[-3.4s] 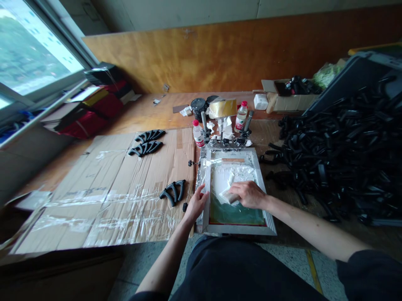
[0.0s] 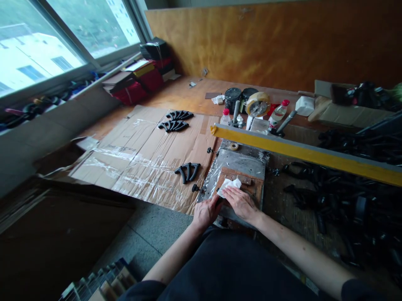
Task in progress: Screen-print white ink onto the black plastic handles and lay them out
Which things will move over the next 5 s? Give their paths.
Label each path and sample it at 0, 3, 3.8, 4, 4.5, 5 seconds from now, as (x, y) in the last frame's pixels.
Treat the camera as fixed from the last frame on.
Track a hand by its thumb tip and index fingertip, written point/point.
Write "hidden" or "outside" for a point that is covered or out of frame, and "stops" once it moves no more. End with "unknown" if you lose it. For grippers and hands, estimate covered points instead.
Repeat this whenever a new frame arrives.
aluminium screen-printing frame: (286, 146) (286, 146) (286, 146) (286, 146) (284, 154) (249, 192)
black plastic handle: hidden hidden (306, 193) (249, 189) (237, 185) hidden
crumpled white tissue: (229, 186) (279, 144) stops
left hand: (221, 204)/(218, 200) (227, 194)/(230, 190) (258, 200)/(263, 195) (228, 187)/(230, 186) (216, 139)/(224, 140) (218, 183)/(217, 174)
right hand: (229, 199)/(220, 193) (285, 172)/(287, 173) (298, 190)/(296, 186) (254, 191)/(253, 186) (245, 188)/(247, 187) (268, 166)/(275, 153)

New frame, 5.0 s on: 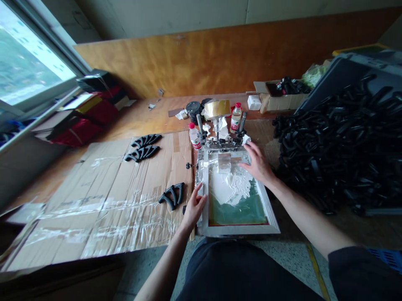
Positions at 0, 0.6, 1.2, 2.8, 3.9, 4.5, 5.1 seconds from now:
aluminium screen-printing frame: (236, 191) (234, 191) (239, 191) (250, 150) (233, 189) (235, 190) (250, 154)
small ink squeegee: (224, 163) (232, 197) (223, 161) (223, 161) (225, 192) (226, 179) (225, 136)
black plastic handle: hidden hidden hidden (234, 181) hidden hidden (225, 187)
left hand: (206, 195)/(202, 186) (208, 196)/(204, 188) (196, 184)/(201, 180) (178, 176)/(182, 179) (207, 196)/(203, 185) (207, 195)/(201, 184) (194, 159)/(201, 156)
right hand: (242, 162)/(243, 150) (235, 195)/(232, 198) (229, 156)/(226, 145) (243, 181)/(240, 177) (232, 192)/(230, 194) (226, 184)/(221, 180) (239, 181)/(242, 179)

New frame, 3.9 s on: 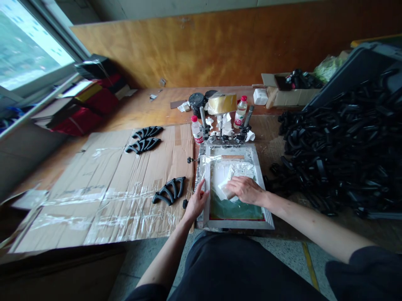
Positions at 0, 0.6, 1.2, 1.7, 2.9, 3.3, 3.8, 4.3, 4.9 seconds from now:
aluminium screen-printing frame: (234, 186) (236, 186) (254, 151) (249, 146) (242, 183) (235, 185) (235, 186) (241, 187) (218, 153)
small ink squeegee: (227, 189) (229, 176) (229, 130) (229, 130) (229, 130) (226, 167) (224, 188) (229, 132) (229, 132)
black plastic handle: hidden hidden (228, 184) (164, 199) (156, 207) stops
black plastic handle: hidden hidden hidden (256, 175) hidden hidden hidden hidden (227, 182)
left hand: (208, 191)/(204, 180) (207, 191)/(202, 179) (196, 154)/(203, 151) (180, 195)/(184, 199) (195, 175)/(204, 174) (209, 191)/(205, 183) (208, 191)/(204, 184) (198, 179)/(204, 177) (218, 183)/(222, 183)
right hand: (233, 189)/(231, 191) (228, 181)/(223, 176) (241, 178)/(244, 176) (262, 180)/(254, 180) (263, 160)/(259, 158) (228, 173)/(227, 171) (234, 188)/(230, 191) (235, 147)/(234, 135) (232, 185)/(235, 186)

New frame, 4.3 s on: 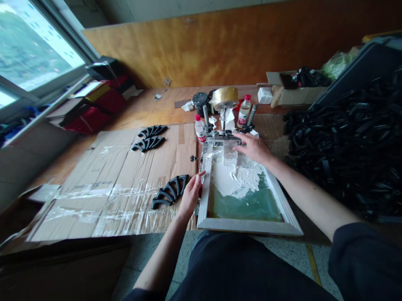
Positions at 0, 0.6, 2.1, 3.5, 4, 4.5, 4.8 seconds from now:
aluminium screen-printing frame: (242, 186) (227, 150) stops
black plastic handle: (184, 182) (184, 182) (173, 177) hidden hidden (158, 158) (158, 158)
black plastic handle: (178, 186) (178, 186) (169, 180) hidden hidden (151, 159) (151, 159)
black plastic handle: (171, 190) (171, 190) (161, 180) hidden hidden (145, 160) (145, 160)
black plastic handle: (165, 196) (165, 196) (150, 181) hidden hidden (139, 161) (139, 161)
black plastic handle: (160, 202) (160, 202) (142, 188) hidden hidden (133, 163) (133, 163)
black plastic handle: hidden (229, 181) (186, 182) stops
left hand: (200, 176)/(206, 175) (219, 181)/(224, 181) (171, 193)/(166, 185) unknown
right hand: (237, 146)/(237, 134) (234, 184)/(237, 185) (173, 191)/(174, 186) (355, 205)/(352, 206) (331, 189)/(330, 188) (308, 174)/(303, 169) (303, 172)/(302, 164)

